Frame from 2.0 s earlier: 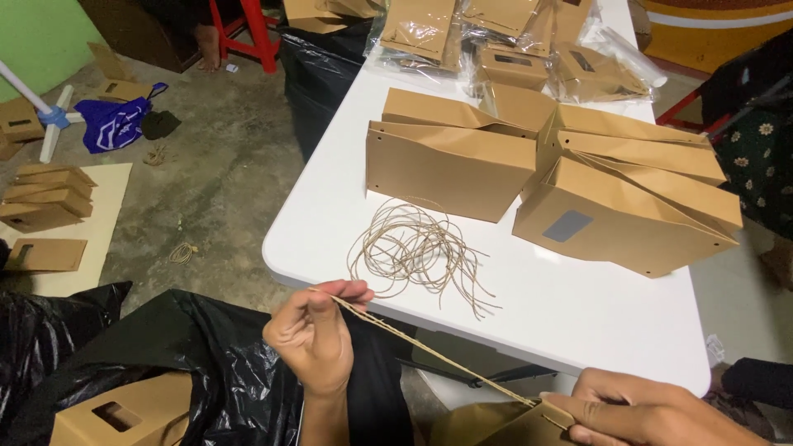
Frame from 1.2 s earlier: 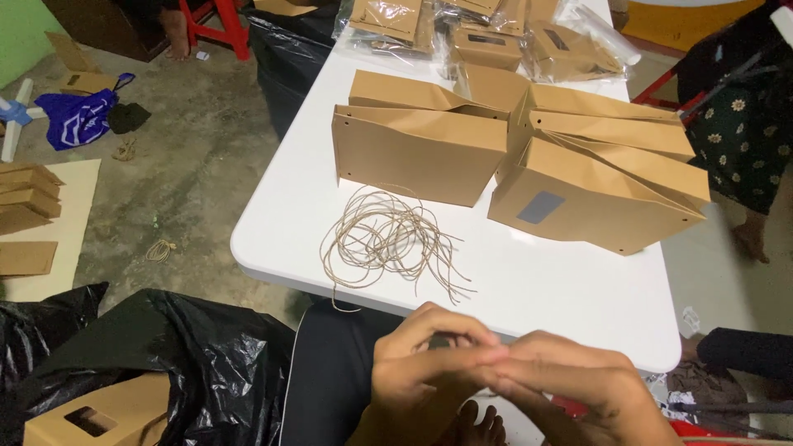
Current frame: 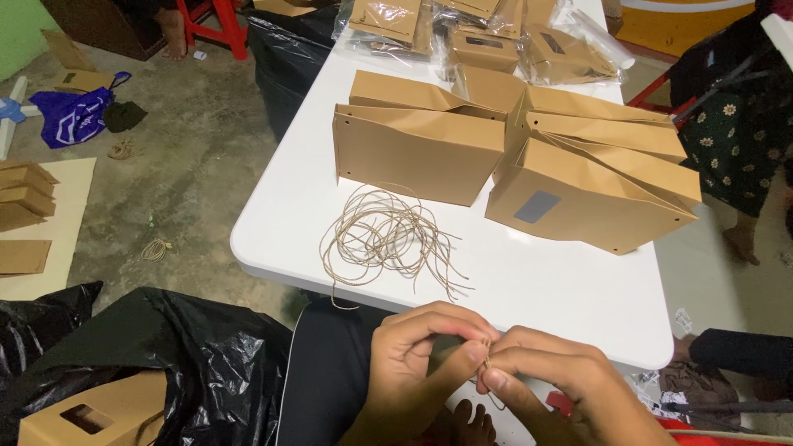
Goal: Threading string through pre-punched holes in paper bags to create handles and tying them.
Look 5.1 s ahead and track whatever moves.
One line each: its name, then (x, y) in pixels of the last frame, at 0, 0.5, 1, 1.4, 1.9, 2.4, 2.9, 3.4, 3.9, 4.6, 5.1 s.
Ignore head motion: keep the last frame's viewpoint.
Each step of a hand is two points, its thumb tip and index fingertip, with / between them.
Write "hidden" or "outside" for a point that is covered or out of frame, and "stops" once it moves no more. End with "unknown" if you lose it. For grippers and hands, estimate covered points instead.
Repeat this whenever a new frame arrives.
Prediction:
brown paper bag with window and string handle: hidden (473, 416) (443, 408) (419, 402) (389, 394) (399, 386) (409, 378) (454, 374) (465, 385) (479, 400) (485, 411)
knotted twine handle: (488, 369) (487, 359) (496, 368) (506, 366) (503, 374) (494, 368) (490, 362) (492, 370) (497, 376) (505, 362) (501, 377)
left hand: (481, 342)/(488, 349) (474, 351)/(477, 355) (477, 356)/(482, 345) (503, 365)/(485, 374) (494, 364)/(493, 368) (485, 357)/(492, 358) (482, 359)/(491, 355) (489, 380)/(477, 319) (491, 392)/(471, 323) (496, 364)/(472, 320) (492, 385)/(515, 340)
right hand: (483, 377)/(484, 403) (490, 371)/(499, 400) (494, 406)/(479, 402) (507, 367)/(511, 365) (513, 377)/(492, 350) (497, 380)/(489, 370) (499, 381)/(498, 376) (533, 389)/(525, 402) (522, 367)/(551, 399) (508, 409)/(540, 398) (571, 383)/(569, 400)

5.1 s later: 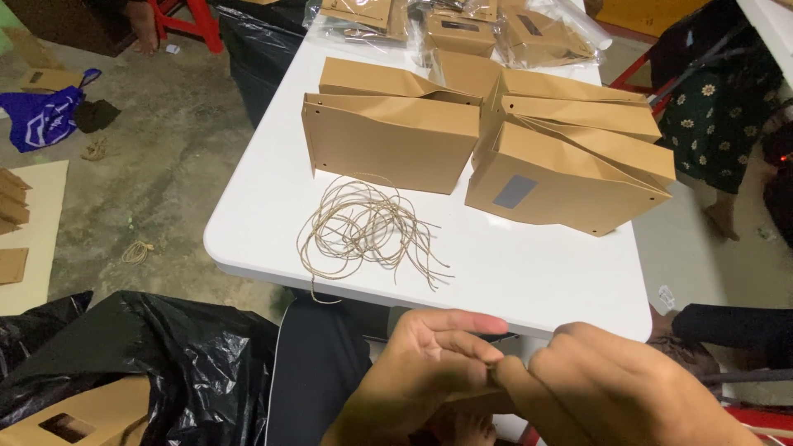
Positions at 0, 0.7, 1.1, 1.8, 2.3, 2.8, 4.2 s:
brown paper bag with window and string handle: (477, 404) (507, 384) (466, 417) (466, 411) (477, 409) (472, 393) (471, 405)
knotted twine handle: (492, 369) (495, 392) (480, 378) (487, 370) (486, 370) (480, 360) (487, 366)
left hand: (483, 378)/(506, 331) (494, 397)/(500, 338) (477, 370)/(481, 325) (471, 366)/(470, 335) (477, 369)/(475, 330) (457, 359)/(460, 335) (462, 359)/(434, 353)
right hand: (561, 374)/(559, 390) (582, 385)/(596, 406) (514, 401)/(527, 405) (498, 378)/(500, 384) (496, 379)/(489, 369) (492, 364)/(505, 388) (481, 376)/(485, 382)

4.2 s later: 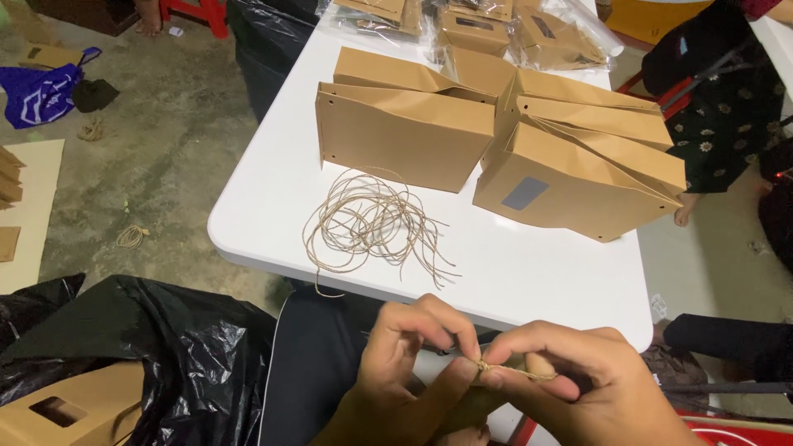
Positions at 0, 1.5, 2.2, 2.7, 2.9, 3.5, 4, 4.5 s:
brown paper bag with window and string handle: (477, 406) hidden hidden hidden hidden (485, 427) (475, 413) (454, 389)
knotted twine handle: (493, 368) (492, 405) (606, 371) (633, 352) (623, 314) (596, 358) (523, 296) (494, 286)
left hand: (471, 360)/(444, 353) (489, 410)/(455, 417) (537, 427)/(557, 409) (540, 434)/(541, 425) (547, 403)/(578, 394) (526, 424)/(557, 360) (476, 344)/(484, 286) (444, 308)/(455, 266)
right hand: (485, 378)/(489, 384) (505, 394)/(488, 430) (624, 364)/(616, 373) (660, 349)/(655, 354) (643, 307)/(640, 325) (676, 246)/(668, 249) (588, 241)/(583, 257) (570, 252)/(564, 263)

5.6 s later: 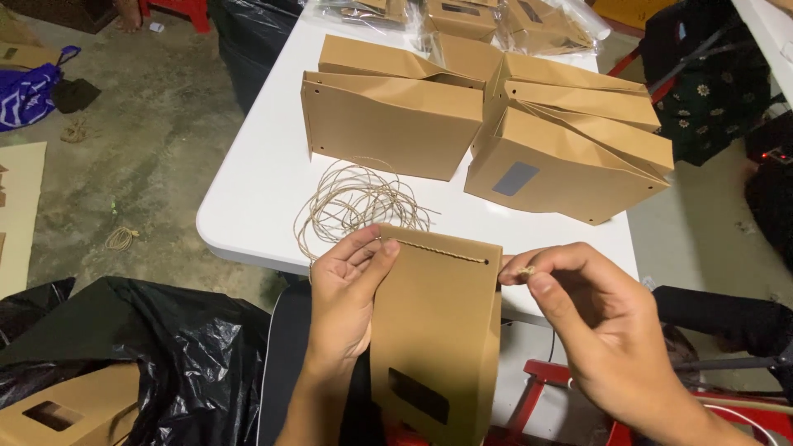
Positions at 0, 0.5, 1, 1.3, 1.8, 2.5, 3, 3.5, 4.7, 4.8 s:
brown paper bag with window and string handle: (435, 337) (440, 341) (470, 346) (472, 349) (475, 354) (477, 350) (473, 356) (467, 358) (421, 342) (423, 345)
knotted twine handle: (452, 255) (459, 267) (472, 279) (466, 283) (468, 280) (464, 282) (462, 289) (463, 299) (450, 271) (448, 273)
left hand: (392, 248)/(381, 227) (400, 257)/(386, 236) (418, 290)/(421, 275) (416, 293)/(426, 277) (415, 291)/(428, 275) (415, 296)/(428, 280) (419, 298)/(431, 285) (413, 286)/(427, 277) (373, 253)/(387, 244) (375, 258)/(388, 243)
right hand: (537, 280)/(523, 284) (507, 292)/(504, 282) (561, 286)/(529, 272) (537, 279)/(520, 262) (546, 300)/(519, 262) (548, 310)/(528, 258) (528, 314)/(508, 267) (518, 313)/(528, 320) (558, 353)/(523, 319) (556, 344)/(524, 315)

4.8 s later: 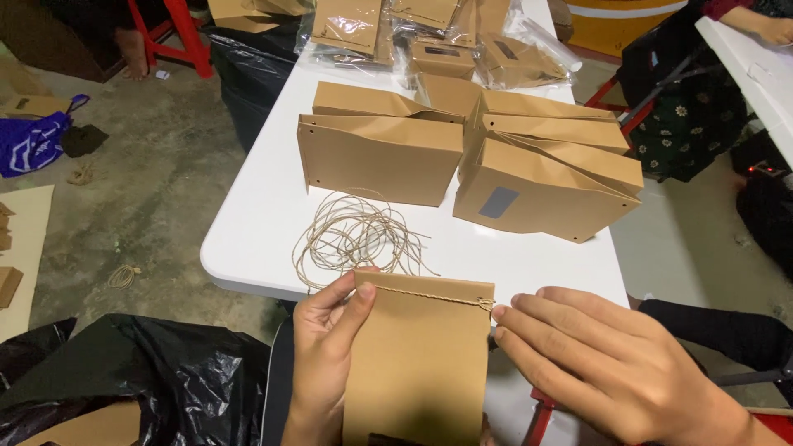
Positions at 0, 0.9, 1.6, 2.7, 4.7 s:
brown paper bag with window and string handle: (418, 369) outside outside outside outside
knotted twine handle: (436, 297) hidden outside hidden hidden
left hand: (368, 286)/(381, 271) (157, 425)/(172, 403) outside outside (373, 203)/(371, 204)
right hand: (535, 360)/(505, 334) outside outside (466, 406)/(465, 411) (548, 269)/(525, 278)

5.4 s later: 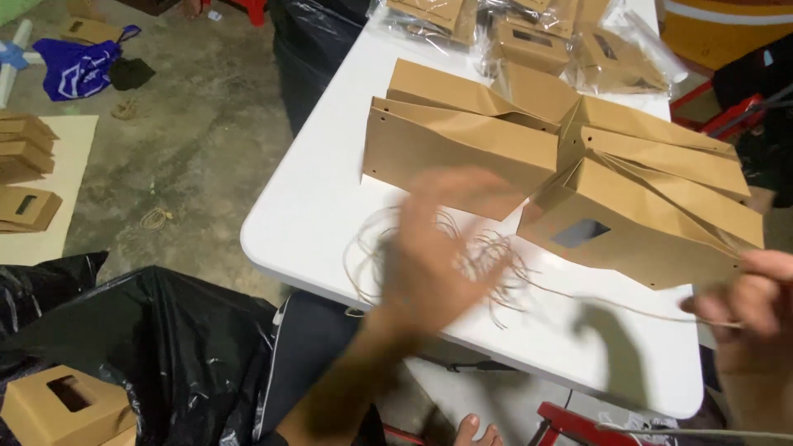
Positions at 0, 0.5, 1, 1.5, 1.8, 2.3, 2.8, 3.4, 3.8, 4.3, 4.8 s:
tangled pile of twine: (440, 258) (486, 283) (513, 299) (492, 276) (465, 283) stops
single length of twine: (638, 312) (712, 321) (757, 327) (758, 322) (759, 320) (761, 315) (676, 294) (660, 343) (650, 336) (601, 355) (615, 374)
brown paper bag with punched holes: (458, 151) (458, 151) (458, 151) (458, 151) (458, 151) (458, 159) (415, 248) (613, 404) (583, 414) (526, 398) (508, 394)
left hand: (517, 249)/(501, 201) (547, 305)/(531, 228) (498, 297)/(522, 280) (527, 344)/(527, 231) (459, 258)/(467, 190) (392, 162)/(384, 135) (370, 310)/(302, 271) (590, 407)/(584, 292) (576, 340)/(567, 346) (550, 292)/(557, 345) (569, 301)/(579, 336)

